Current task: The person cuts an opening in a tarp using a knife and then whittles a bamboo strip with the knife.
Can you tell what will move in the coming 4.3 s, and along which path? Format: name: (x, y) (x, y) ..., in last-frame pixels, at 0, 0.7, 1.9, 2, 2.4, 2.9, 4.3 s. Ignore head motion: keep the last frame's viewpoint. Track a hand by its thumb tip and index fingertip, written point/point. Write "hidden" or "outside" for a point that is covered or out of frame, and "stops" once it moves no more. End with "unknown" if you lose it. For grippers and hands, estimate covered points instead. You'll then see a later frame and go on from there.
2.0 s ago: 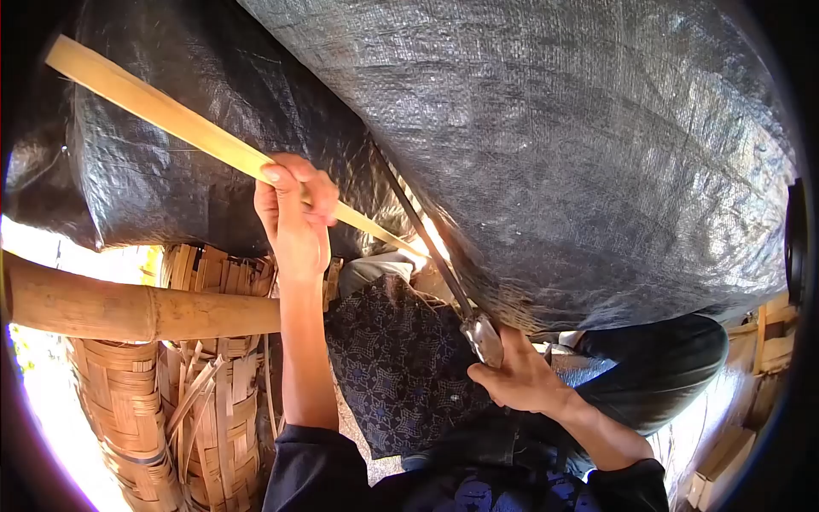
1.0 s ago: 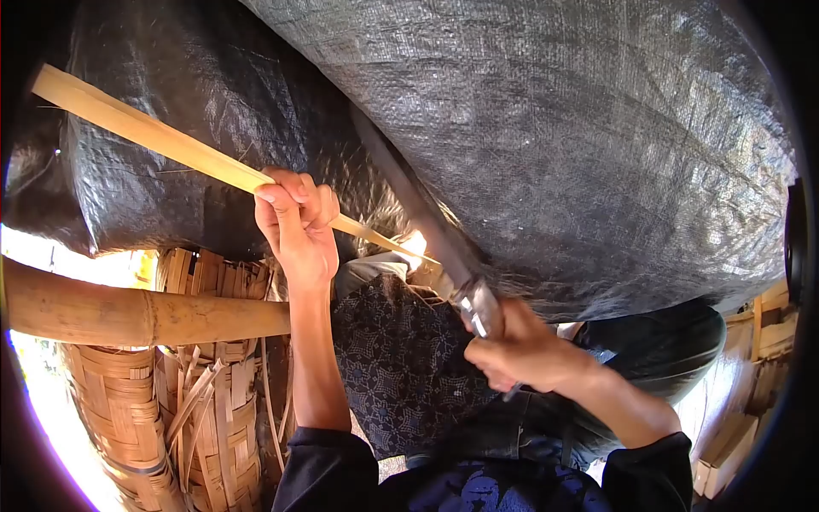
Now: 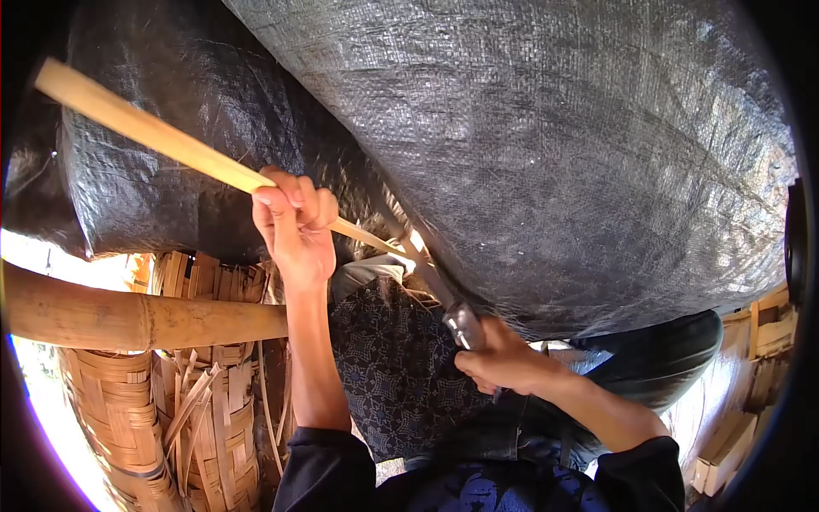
long bamboo strip: (243, 178) hidden (192, 238) (196, 236) (197, 240) (224, 223) (240, 179)
long-bladed knife: (433, 276) (433, 274) (467, 253) (471, 230) (468, 164) (521, 137) (509, 194)
dark gray woven tarp: (557, 156) (557, 156) (566, 137) (574, 122) (581, 77) (573, 58) (587, 128)
right hand: (459, 362)/(460, 335) (461, 360)/(470, 321) (501, 320)/(503, 307) (505, 293)/(511, 282) (510, 216)/(514, 205) (546, 166)/(551, 169) (544, 248)/(551, 243)

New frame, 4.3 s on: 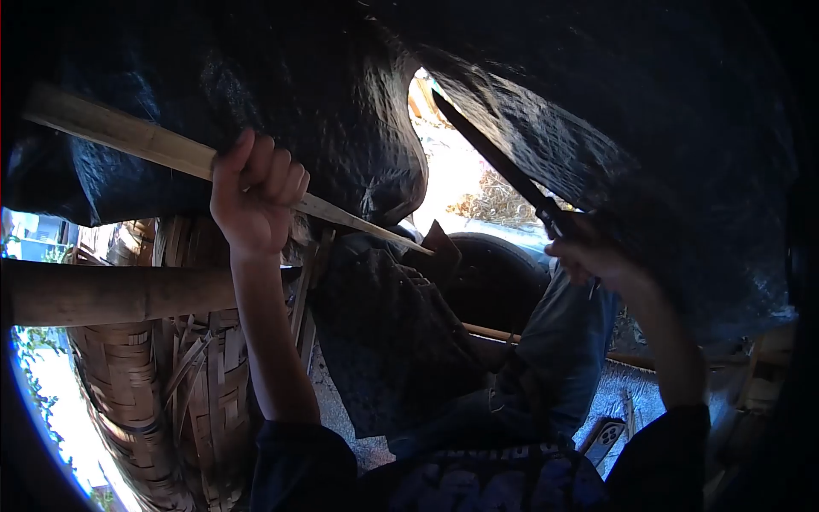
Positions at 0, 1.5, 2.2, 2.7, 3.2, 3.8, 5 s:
long bamboo strip: (211, 164) (235, 176) (227, 174) (233, 175) (223, 185) (229, 171) (246, 164)
long-bladed knife: (518, 179) (444, 254) (431, 264) (431, 264) (447, 269) (476, 232) (458, 236)
dark gray woven tarp: (614, 122) (618, 145) stops
left hand: (226, 132)/(243, 189) (167, 181)/(255, 196) (159, 191)/(243, 201) (158, 181)/(244, 186) (158, 187)/(238, 197) (146, 175)/(232, 185) (247, 126)/(260, 185)
right hand: (548, 245)/(558, 240) (473, 279)/(471, 312) (466, 285)/(454, 321) (456, 292)/(457, 323) (469, 291)/(466, 310) (511, 285)/(505, 316) (496, 265)/(489, 301)

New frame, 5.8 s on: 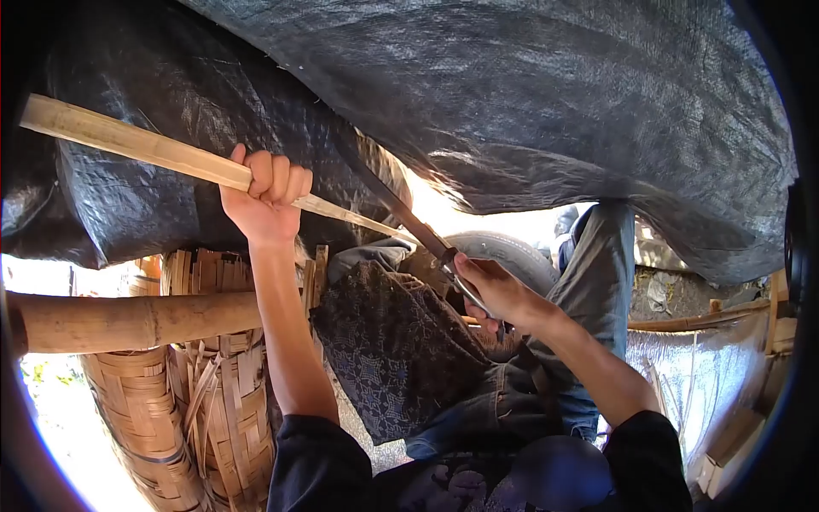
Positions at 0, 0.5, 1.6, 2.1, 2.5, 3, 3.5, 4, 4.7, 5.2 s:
long bamboo strip: (230, 174) hidden (236, 170) (231, 172) (227, 181) (217, 186) (208, 191) (198, 197) (208, 190) (216, 185)
long-bladed knife: (416, 227) (422, 234) (425, 232) (413, 252) (422, 255) (435, 259) (428, 278) (418, 282) (383, 252) (422, 254)
right hand: (457, 253)/(461, 290) (458, 257)/(459, 295) (458, 260)/(458, 293) (447, 280)/(448, 307) (462, 277)/(466, 308) (466, 284)/(476, 311) (478, 332)/(484, 342) (452, 338)/(454, 348) (424, 294)/(429, 329) (454, 296)/(462, 324)

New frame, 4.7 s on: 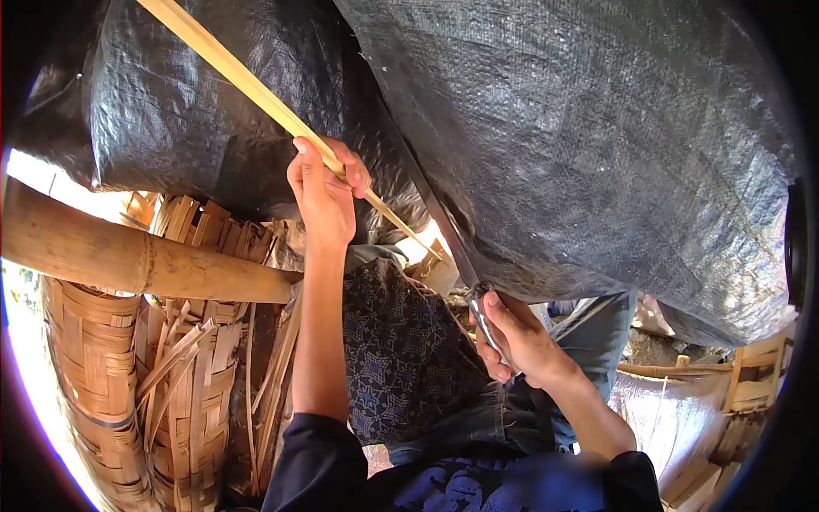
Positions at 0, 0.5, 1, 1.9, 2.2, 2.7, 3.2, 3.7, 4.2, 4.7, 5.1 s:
long bamboo strip: (297, 128) (304, 128) (298, 148) (304, 138) (307, 134) (309, 132) (299, 134) (326, 120) (329, 122) (321, 137) (334, 139)
long-bladed knife: (456, 247) (470, 260) (437, 254) (455, 244) (461, 266) (463, 245) (454, 251) (443, 256) (462, 262) (469, 264) (460, 258)
left hand: (290, 143)/(341, 161) (293, 133)/(340, 169) (288, 150)/(335, 185) (297, 145)/(342, 182) (301, 141)/(343, 178) (302, 143)/(348, 179) (294, 142)/(339, 176) (314, 130)/(355, 173) (312, 128)/(356, 169) (279, 119)/(344, 161) (291, 120)/(346, 155)
right hand: (494, 292)/(480, 328) (498, 303)/(492, 332) (474, 290)/(462, 323) (487, 282)/(478, 322) (487, 307)/(478, 334) (492, 275)/(486, 318) (479, 286)/(468, 318) (475, 291)/(477, 329) (484, 287)/(480, 321) (498, 310)/(489, 342) (484, 311)/(476, 338)

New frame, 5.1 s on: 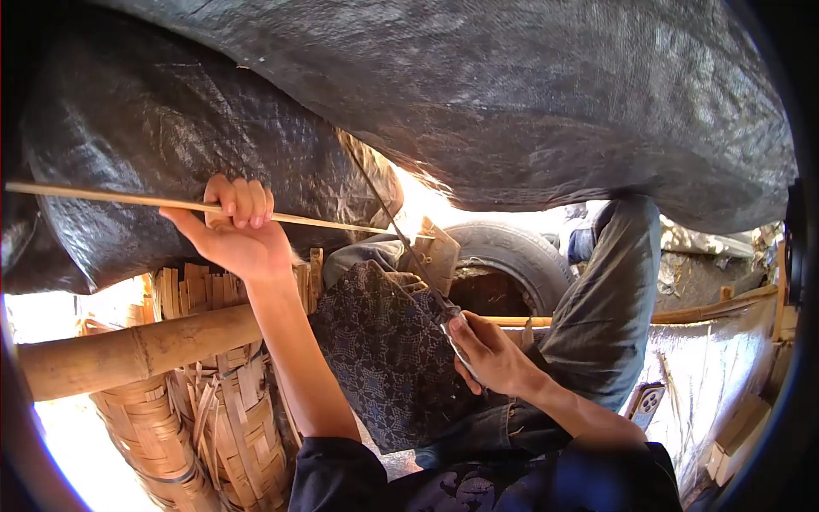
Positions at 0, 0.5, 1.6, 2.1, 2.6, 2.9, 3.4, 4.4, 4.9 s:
long bamboo strip: (205, 207) (229, 221) (210, 214) (210, 218) (209, 220) (209, 222) (211, 217) stops
long-bladed knife: (416, 260) (405, 245) (402, 252) (421, 250) (416, 250) (422, 252) (420, 244) (416, 249) (431, 253)
left hand: (158, 215)/(223, 216) (173, 230)/(230, 237) (173, 220)/(234, 222) (178, 229)/(237, 232) unknown
right hand: (454, 320)/(458, 346) (450, 306)/(448, 332) (439, 294)/(441, 323) (456, 293)/(462, 323) (455, 287)/(460, 321) (453, 285)/(459, 317) (455, 276)/(455, 310) (452, 274)/(452, 310) (463, 278)/(463, 303)

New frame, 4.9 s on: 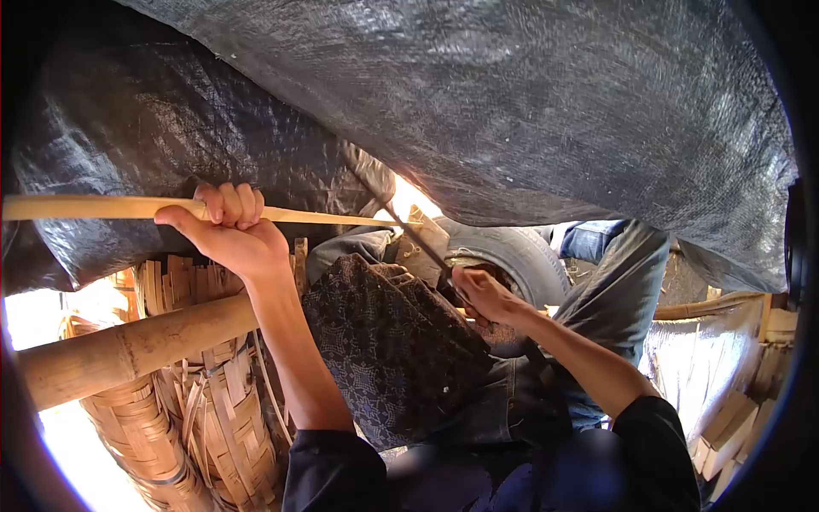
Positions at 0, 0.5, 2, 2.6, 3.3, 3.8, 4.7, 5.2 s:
long bamboo strip: (198, 209) (193, 209) (190, 238) (146, 242) (171, 262) (187, 251) (122, 281) (142, 247)
long-bladed knife: (422, 244) (437, 250) (516, 308) (567, 69) (555, 77) (533, 138) (504, 196) (445, 302)
dark gray woven tarp: (525, 109) (525, 109) (556, 115) outside outside outside outside outside
left hand: (153, 225)/(215, 222) (154, 223)/(214, 220) (196, 210)/(232, 260) (166, 194)/(206, 236) (184, 216)/(223, 266) (210, 216)/(246, 268) (128, 241)/(164, 296) (94, 282)/(163, 259)
right hand: (456, 271)/(455, 296) (457, 268)/(473, 292) (573, 349)/(568, 375) (616, 72)/(629, 104) (602, 78)/(623, 99) (570, 158)/(586, 156) (594, 287)/(610, 268) (510, 375)/(515, 359)

